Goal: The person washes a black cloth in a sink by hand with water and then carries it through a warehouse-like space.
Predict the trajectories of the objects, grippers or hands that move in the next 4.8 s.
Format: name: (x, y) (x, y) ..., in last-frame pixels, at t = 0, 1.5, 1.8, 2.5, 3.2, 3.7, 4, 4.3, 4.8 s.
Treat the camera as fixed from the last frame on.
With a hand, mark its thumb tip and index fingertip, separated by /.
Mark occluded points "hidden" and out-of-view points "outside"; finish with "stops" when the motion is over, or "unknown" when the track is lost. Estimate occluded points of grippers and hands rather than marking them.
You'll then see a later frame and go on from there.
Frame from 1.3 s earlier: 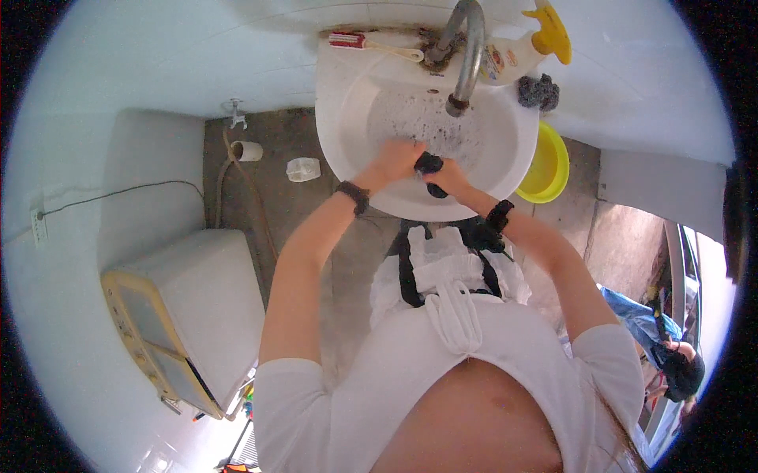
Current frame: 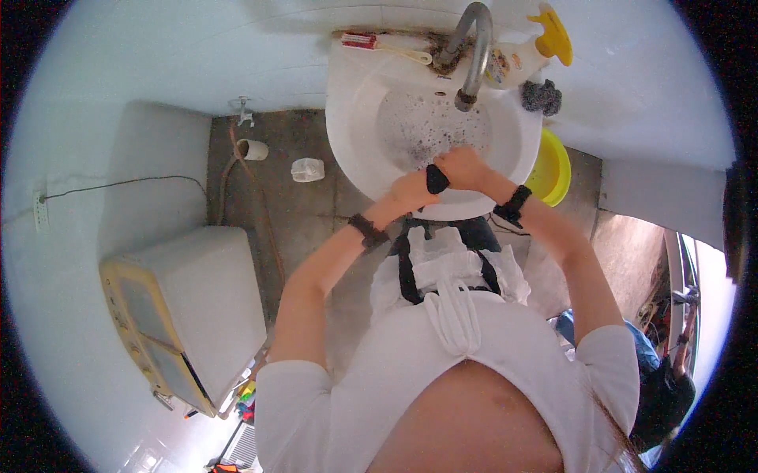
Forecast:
black cloth: (436, 179) (388, 136) (389, 136) (387, 136) (388, 134) (382, 134) stops
left hand: (439, 201)/(431, 189) (378, 157)/(367, 144) (379, 156)/(371, 144) (377, 160)/(365, 142) (377, 156)/(368, 142) (372, 157)/(363, 142) stops
right hand: (449, 178)/(443, 169) (436, 152)/(440, 142) (432, 155)/(435, 147) (440, 149)/(446, 138) (452, 165)/(449, 155) (457, 180)/(455, 167) (452, 184)/(452, 170) (449, 185)/(447, 166) (449, 188)/(446, 165)

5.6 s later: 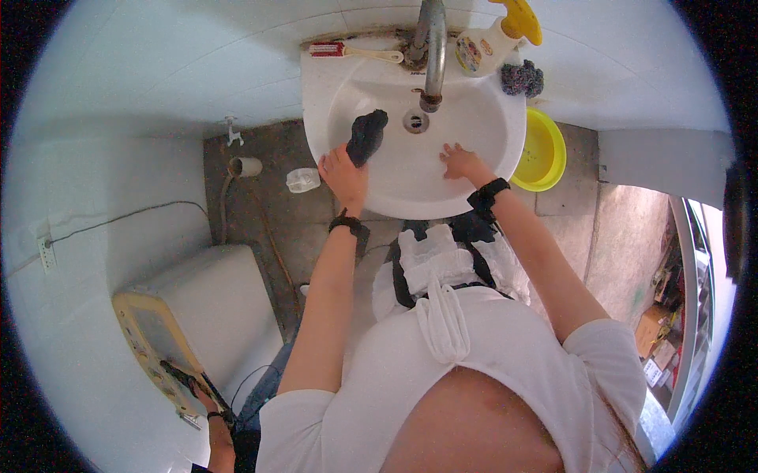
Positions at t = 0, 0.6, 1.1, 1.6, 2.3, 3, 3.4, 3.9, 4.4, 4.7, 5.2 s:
black cloth: (366, 136) (366, 136) (366, 136) (365, 137) (366, 135) (416, 154) (412, 153) (402, 161) (414, 164) (410, 161) (402, 170)
right hand: (446, 181)/(440, 157) (427, 57)/(433, 31) (437, 57)/(439, 38) (424, 98)/(428, 80) (398, 136)/(398, 151) (416, 137)/(414, 122) (417, 146)/(404, 127) (399, 155)/(408, 132) (416, 146)/(417, 143) (419, 143)/(420, 141) (403, 158)/(401, 145)

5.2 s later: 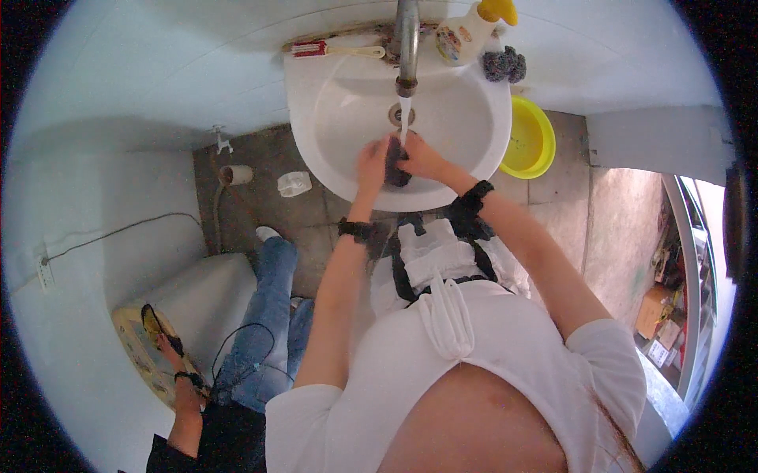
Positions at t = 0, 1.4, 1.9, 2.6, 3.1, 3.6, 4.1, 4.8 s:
black cloth: (396, 163) (402, 156) (400, 152) (399, 161) (393, 168) (399, 169) (401, 175) (401, 180)
left hand: (385, 140)/(387, 144) (380, 145)/(394, 141) (380, 155)/(359, 148) (377, 173)/(368, 174) (363, 153)/(389, 150) (378, 155)/(394, 153) (383, 159)/(393, 162) (383, 160)/(394, 163)
right hand: (396, 152)/(392, 139) (403, 136)/(395, 134) (431, 145)/(442, 131) (430, 161)/(435, 147) (402, 145)/(392, 147) (383, 164)/(399, 145) (387, 159)/(397, 151) (390, 156)/(392, 158)

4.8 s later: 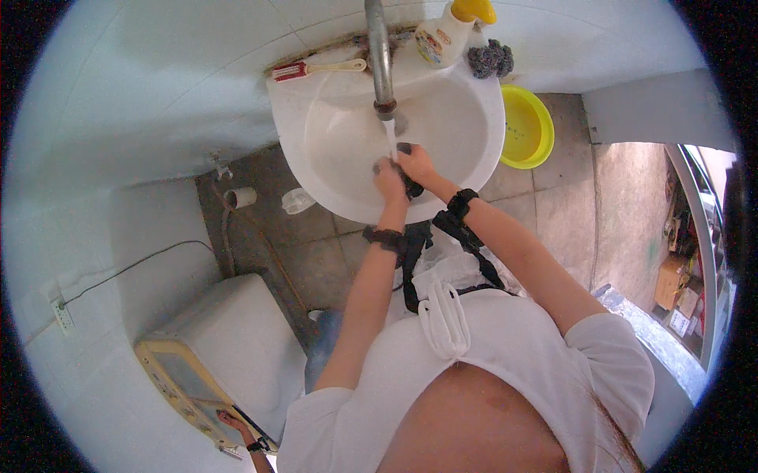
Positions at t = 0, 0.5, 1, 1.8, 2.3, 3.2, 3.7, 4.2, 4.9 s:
black cloth: (406, 177) (408, 175) (405, 173) (399, 162) (399, 163) (400, 168) (412, 176) (408, 167) (413, 160)
left hand: (385, 158)/(397, 160) (384, 158)/(396, 159) (380, 155)/(390, 156) (378, 147)/(385, 148) (373, 149)/(380, 147) (382, 153)/(389, 158) (395, 152)/(396, 155) (384, 153)/(385, 150) (391, 163)/(368, 148)
right hand: (392, 154)/(394, 155) (395, 152)/(397, 154) (393, 150)/(396, 147) (392, 145)/(397, 137) (394, 146)/(397, 135) (389, 154)/(400, 143) (401, 152)/(405, 161) (400, 147)/(401, 149) (423, 141)/(415, 132)

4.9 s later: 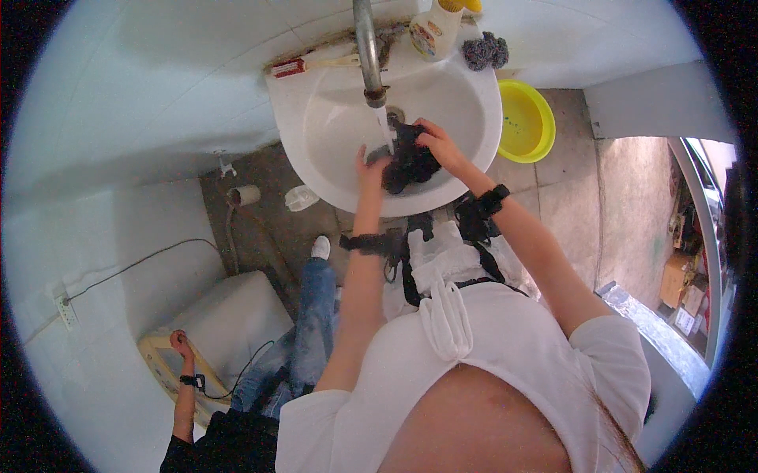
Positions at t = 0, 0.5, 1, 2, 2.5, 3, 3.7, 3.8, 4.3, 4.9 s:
black cloth: (409, 157) (426, 136) (410, 145) (381, 159) (391, 170) (382, 162) (402, 182) (403, 182) (389, 161) (375, 138)
left hand: (387, 162)/(365, 148) (396, 158)/(388, 158) (381, 155)/(367, 150) (356, 147)/(387, 140) (359, 150)/(382, 147) (363, 156)/(376, 154) (382, 154)/(381, 159) (380, 153)/(380, 158) (366, 152)/(371, 153) (353, 141)/(348, 138)
right hand: (417, 138)/(409, 129) (454, 92)/(450, 79) (435, 146)/(437, 134) (377, 143)/(375, 140) (388, 147)/(390, 136) (374, 166)/(391, 149) (389, 156)/(392, 162) (387, 157)/(390, 164) (390, 153)/(390, 146) (383, 117)/(381, 119)

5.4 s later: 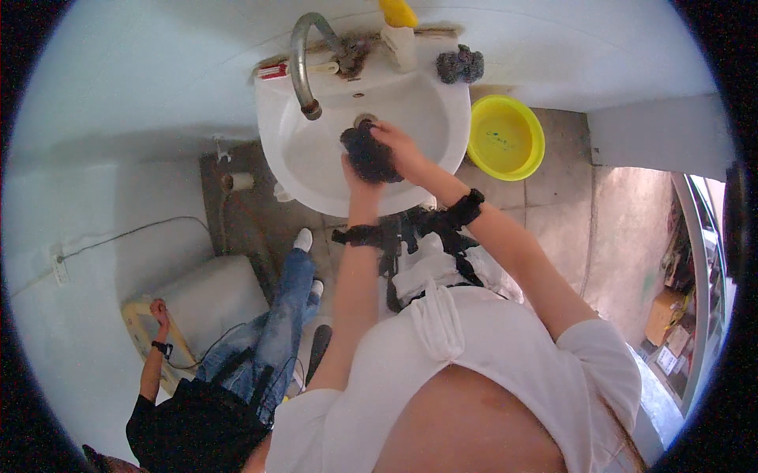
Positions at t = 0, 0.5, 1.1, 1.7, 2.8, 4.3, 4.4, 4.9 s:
black cloth: (371, 154) (372, 157) (363, 160) (379, 176) (373, 158) (377, 155) (376, 158) (394, 178)
left hand: (341, 152)/(360, 133) (336, 152)/(354, 148) (346, 161)/(360, 153) (362, 168)/(372, 170) (351, 157)/(359, 149) (354, 149)/(369, 145) (358, 150)/(373, 148) (379, 156)/(378, 161)
right hand: (372, 129)/(363, 129) (374, 145)/(376, 137) (344, 172)/(352, 144) (365, 154)/(367, 155) (385, 147)/(389, 134) (364, 167)/(377, 140) (368, 165)/(379, 147) (374, 155)/(385, 163)

